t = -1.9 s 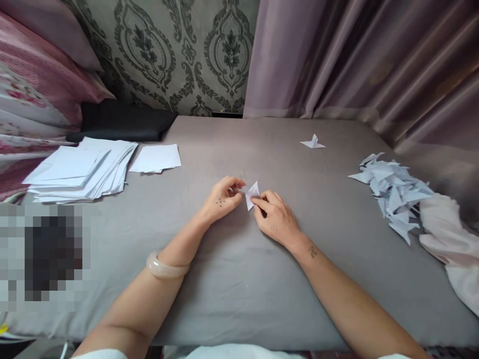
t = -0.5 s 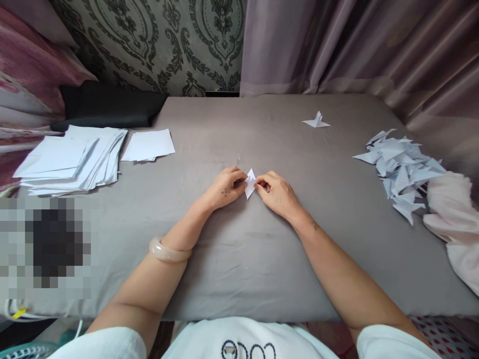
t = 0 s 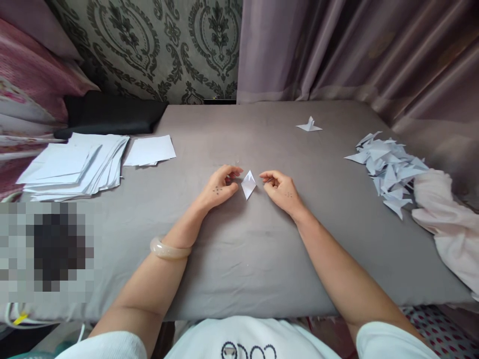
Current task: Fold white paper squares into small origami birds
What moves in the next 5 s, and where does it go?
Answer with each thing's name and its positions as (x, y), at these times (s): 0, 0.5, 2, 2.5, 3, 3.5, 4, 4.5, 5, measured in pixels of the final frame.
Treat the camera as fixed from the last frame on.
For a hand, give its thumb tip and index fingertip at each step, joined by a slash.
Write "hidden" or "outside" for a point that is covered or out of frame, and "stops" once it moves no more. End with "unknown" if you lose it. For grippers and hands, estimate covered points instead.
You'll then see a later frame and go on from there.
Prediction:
left hand: (233, 186)/(243, 174) (250, 181)/(248, 181) (250, 182)/(252, 184) stops
right hand: (267, 186)/(259, 177) (259, 185)/(255, 181) (250, 176)/(253, 185) (249, 180)/(254, 185) (251, 180)/(254, 185) (253, 180)/(254, 186) (251, 180)/(254, 185) (255, 180)/(256, 187) (257, 183)/(255, 185)

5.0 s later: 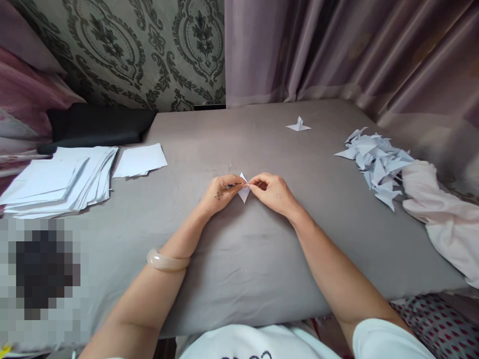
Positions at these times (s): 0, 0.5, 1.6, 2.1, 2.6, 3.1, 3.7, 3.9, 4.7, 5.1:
white origami bird: (244, 188) (244, 189) (240, 179) (239, 187) stops
left hand: (246, 185)/(247, 188) (245, 185)/(246, 185) (240, 189)/(238, 189) (240, 192)/(237, 201) (237, 190)/(238, 187) stops
right hand: (251, 186)/(249, 188) (252, 186)/(250, 188) (255, 184)/(248, 177) (245, 185)/(241, 182) (244, 188)/(239, 186) (245, 191)/(241, 190) (237, 186)/(240, 191) (236, 186)/(241, 191) stops

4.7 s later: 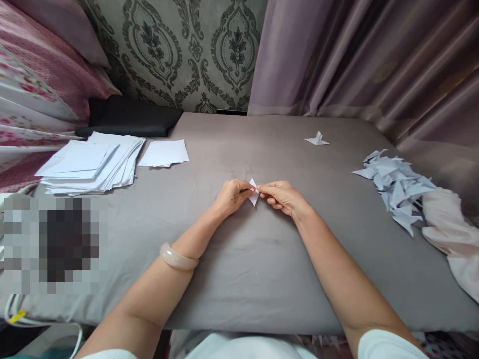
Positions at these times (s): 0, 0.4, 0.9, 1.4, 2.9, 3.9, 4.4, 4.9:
white origami bird: (254, 192) (254, 193) (254, 193) (254, 193) (255, 191) (272, 156) (297, 139) (295, 138)
left hand: (253, 191)/(257, 193) (255, 191)/(257, 192) (254, 191)/(258, 192) (254, 191)/(258, 192) (254, 190)/(258, 191) (270, 156)/(266, 159) (295, 138)/(289, 139) (296, 137)/(288, 139)
right hand: (256, 189)/(262, 194) (255, 189)/(261, 194) (256, 190)/(260, 195) (262, 191)/(262, 195) (263, 189)/(259, 192) (295, 173)/(293, 167) (293, 174)/(290, 168) (293, 175)/(287, 170)

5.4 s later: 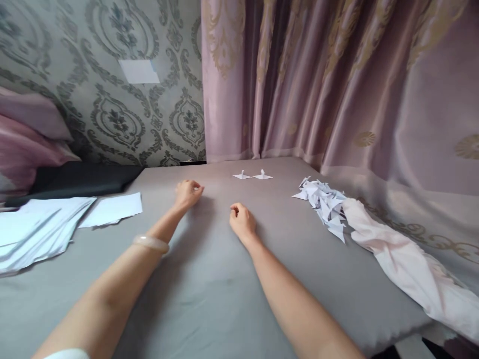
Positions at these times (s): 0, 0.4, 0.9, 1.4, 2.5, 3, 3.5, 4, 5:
white paper square: (114, 209) (114, 209) (114, 209) (107, 208) (104, 208) (174, 204) (194, 224) (194, 241) (198, 236)
left hand: (202, 187)/(199, 189) (121, 201)/(122, 203) (96, 206)/(99, 199) (142, 210)/(127, 199) (120, 205)/(128, 207) (173, 210)/(179, 204) (191, 238)/(197, 235) (182, 255)/(186, 255) (186, 236)/(177, 248)
right hand: (234, 212)/(230, 208) (232, 214)/(227, 212) (229, 213)/(229, 211) (228, 214)/(229, 211) (226, 214)/(227, 212) (221, 217)/(222, 202) (214, 233)/(205, 232) (212, 250)/(209, 259) (216, 235)/(219, 244)

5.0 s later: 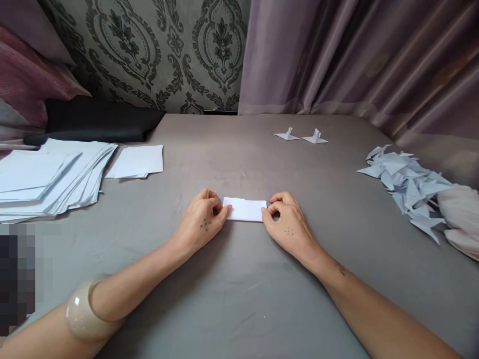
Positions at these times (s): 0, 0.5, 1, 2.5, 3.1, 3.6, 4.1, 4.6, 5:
white paper sheet: (137, 161) (137, 161) (137, 161) (137, 161) (137, 161) (137, 161) (141, 159) (75, 109) (49, 138)
left hand: (230, 206)/(220, 218) (227, 206)/(220, 218) (227, 205)/(219, 217) (219, 230)/(236, 221) (214, 227)/(228, 219) (217, 212)/(223, 207) (159, 171)/(155, 157) (67, 137)/(69, 113) unknown
right hand: (266, 210)/(269, 221) (263, 208)/(269, 221) (263, 208)/(268, 219) (232, 246)/(233, 215) (238, 243)/(247, 217) (258, 226)/(272, 234) (268, 204)/(278, 225) stops

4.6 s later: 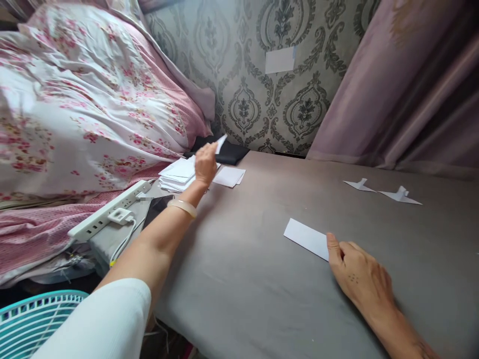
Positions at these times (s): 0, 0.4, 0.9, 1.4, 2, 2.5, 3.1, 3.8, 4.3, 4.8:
white paper square: (308, 239) (308, 238) (307, 237) (311, 240) (314, 239) (319, 248) (318, 240) stops
white paper sheet: (219, 145) (203, 156) (184, 169) stops
right hand: (329, 239)/(342, 266) (328, 237)/(341, 264) (330, 245)/(322, 226) (330, 255)/(322, 246) (336, 251)/(330, 246) (340, 259)/(321, 252) (328, 248)/(326, 259) (326, 244)/(330, 257) stops

